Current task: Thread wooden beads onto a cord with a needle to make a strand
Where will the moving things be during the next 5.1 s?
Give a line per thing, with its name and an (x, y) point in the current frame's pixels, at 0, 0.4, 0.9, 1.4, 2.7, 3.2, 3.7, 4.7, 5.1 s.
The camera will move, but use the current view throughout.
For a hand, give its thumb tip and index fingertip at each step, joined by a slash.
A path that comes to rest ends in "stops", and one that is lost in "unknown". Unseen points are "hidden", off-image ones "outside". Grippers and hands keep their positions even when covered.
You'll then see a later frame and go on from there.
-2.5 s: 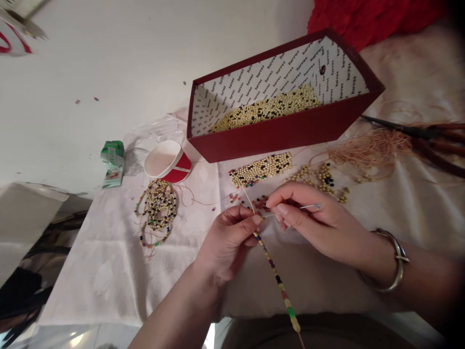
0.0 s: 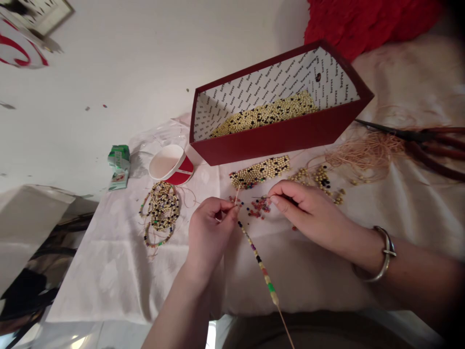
cord strung with multicolored beads: (262, 266) (257, 275) (263, 276) (266, 276) (260, 271) (268, 274) (266, 270) (265, 257) (262, 257)
thin metal beading needle: (267, 198) (266, 201) (267, 206) (266, 210) (266, 212) (264, 212) (263, 213) (260, 223) (258, 219)
left hand: (235, 209)/(236, 212) (236, 224)/(239, 229) (237, 226)/(237, 233) (238, 227)/(240, 234) (244, 221)/(243, 225) (246, 225)/(250, 231) (240, 225)/(241, 231) (246, 219)/(244, 225) (247, 218)/(242, 221)
right hand: (271, 197)/(273, 208) (272, 199)/(273, 209) (271, 205)/(269, 213) (271, 208)/(269, 217) (272, 209)/(270, 217) (271, 209)/(267, 217) (271, 211)/(267, 219) (272, 221)/(268, 231) (272, 221)/(268, 231)

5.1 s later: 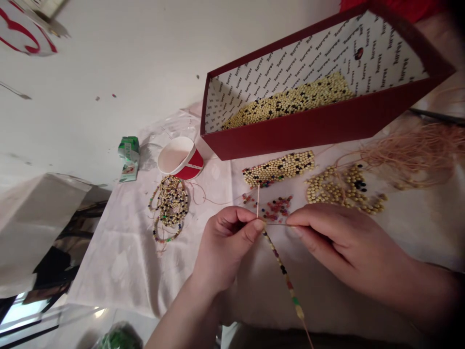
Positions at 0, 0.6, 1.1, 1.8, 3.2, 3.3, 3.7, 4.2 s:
cord strung with multicolored beads: (284, 270) (301, 285) (301, 304) (354, 325) (322, 285) (312, 281) (318, 267) (298, 262)
thin metal beading needle: (278, 224) (288, 219) (291, 228) (302, 214) (299, 205) (300, 206) (312, 187) (286, 198)
left hand: (265, 223)/(259, 225) (274, 223)/(275, 233) (269, 234)/(264, 248) (303, 218)/(295, 226) (289, 207)/(297, 224) (296, 212)/(301, 221) (276, 203)/(272, 208) (260, 196)/(256, 200)
right hand: (295, 229)/(290, 239) (280, 230)/(275, 221) (300, 237)/(284, 213) (312, 218)/(313, 232) (296, 207)/(300, 221) (296, 209)/(301, 224) (303, 193)/(298, 197) (295, 199)/(290, 203)

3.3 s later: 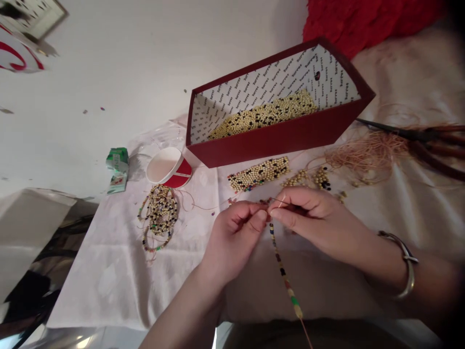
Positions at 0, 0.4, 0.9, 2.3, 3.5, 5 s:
cord strung with multicolored beads: (283, 271) (287, 258) (271, 255) (276, 281) (272, 274) (287, 271)
thin metal beading needle: (273, 207) (283, 190) (267, 201) (275, 215) (272, 214) (269, 215)
left hand: (269, 212)/(275, 220) (253, 205)/(250, 210) (239, 200)/(236, 204) (269, 214)/(262, 216) (263, 212)/(260, 215) (263, 211)/(264, 212)
right hand: (270, 209)/(275, 223) (276, 196)/(273, 199) (275, 201)/(271, 205) (268, 214)/(267, 225) (280, 211)/(296, 232) (274, 213)/(286, 229)

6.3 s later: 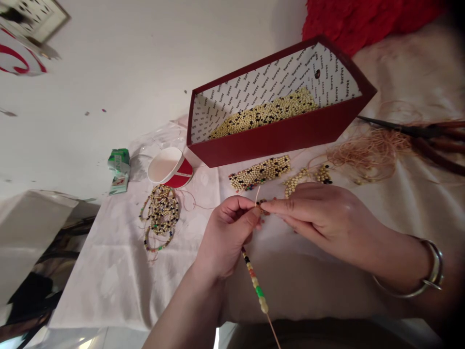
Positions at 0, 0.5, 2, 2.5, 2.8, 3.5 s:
cord strung with multicolored beads: (248, 264) (250, 265) (253, 272) (263, 277) (278, 290) (284, 295)
thin metal beading needle: (264, 209) (266, 213) (275, 198) (286, 186) (296, 180) (279, 210)
left hand: (263, 208)/(259, 214) (265, 208)/(261, 216) (255, 201)/(266, 212) (268, 211)/(265, 221) (272, 215)/(270, 225) (267, 210)/(268, 216)
right hand: (279, 211)/(264, 213) (283, 210)/(272, 223) (289, 198)/(274, 202) (299, 187)/(285, 189) (303, 182)/(292, 180) (275, 212)/(261, 201)

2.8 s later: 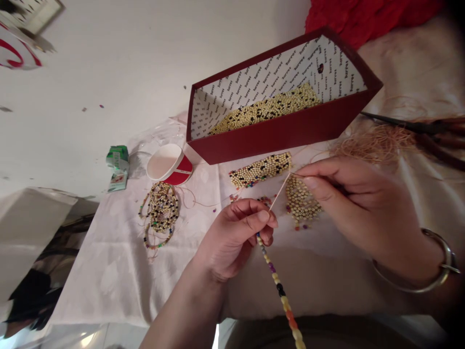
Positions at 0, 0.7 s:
thin metal beading needle: (298, 176) (280, 207)
right hand: (305, 178)/(294, 177) (276, 209)/(262, 198)

